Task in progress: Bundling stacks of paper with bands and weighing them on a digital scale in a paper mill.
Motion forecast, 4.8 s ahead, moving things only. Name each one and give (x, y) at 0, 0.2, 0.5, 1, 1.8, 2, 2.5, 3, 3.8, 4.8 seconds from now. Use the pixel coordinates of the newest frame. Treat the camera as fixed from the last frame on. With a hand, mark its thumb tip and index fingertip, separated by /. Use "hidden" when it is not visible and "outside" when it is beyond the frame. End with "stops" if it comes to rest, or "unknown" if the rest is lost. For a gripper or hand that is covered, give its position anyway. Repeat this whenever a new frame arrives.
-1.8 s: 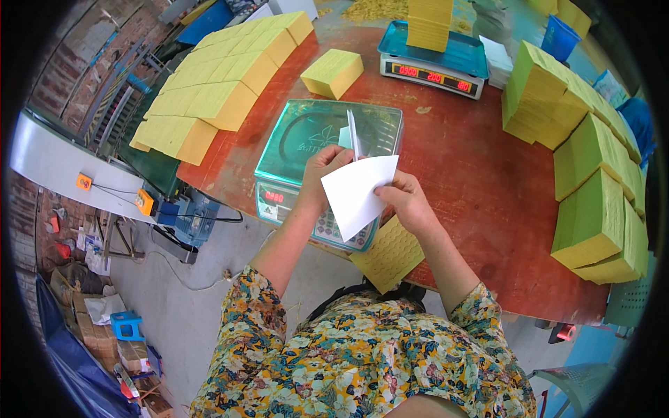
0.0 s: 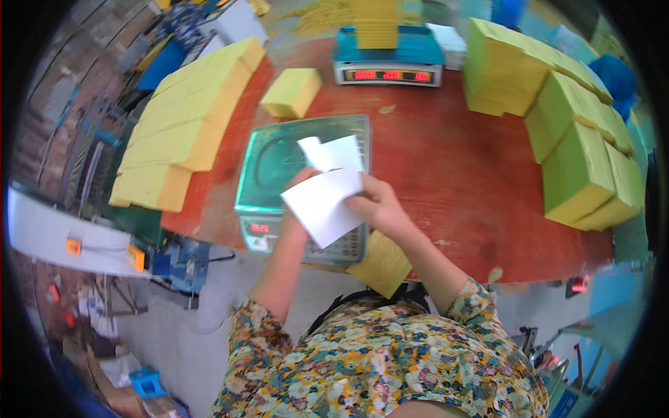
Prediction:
white paper sheet: (324, 205) (325, 193) (459, 189) (528, 227) (523, 234) (540, 238) (547, 221) (544, 235) (515, 285) (536, 260)
white paper sheet: (315, 155) (268, 159) (386, 154) (588, 137) (571, 143) (570, 143) (571, 157) (571, 178) (547, 268) hidden
tall yellow paper stack: (576, 176) (576, 176) (576, 176) (576, 176) (576, 176) (576, 176) (567, 181) (564, 201) (520, 275) (502, 235)
left hand: (321, 183)/(322, 179) (268, 190)/(269, 184) (360, 167)/(363, 168) (579, 130)/(576, 135) (562, 135)/(557, 138) (561, 115)/(555, 117) (578, 144)/(579, 135) (579, 165)/(580, 157) (558, 262)/(573, 258) (463, 185)/(471, 178)
right hand: (349, 202)/(336, 184) (343, 197)/(333, 186) (474, 202)/(469, 191) (535, 237)/(542, 226) (532, 244)/(532, 236) (546, 247)/(547, 237) (553, 232)/(555, 223) (551, 244)/(553, 235) (505, 297)/(503, 283) (532, 273)/(530, 253)

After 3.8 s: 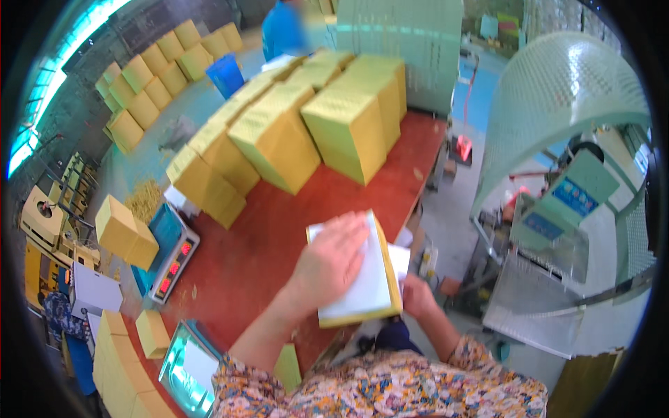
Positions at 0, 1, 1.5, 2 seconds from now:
white paper sheet: (398, 262) (378, 240) (398, 237) (391, 271)
tall yellow paper stack: (368, 277) (325, 272) stops
left hand: (356, 252)/(366, 230) (265, 282)/(268, 267) (260, 281)/(267, 266) (265, 285)/(262, 268)
right hand: (402, 279)/(391, 272) (387, 251)/(369, 243) (391, 236)/(378, 236) (378, 250)/(369, 240)

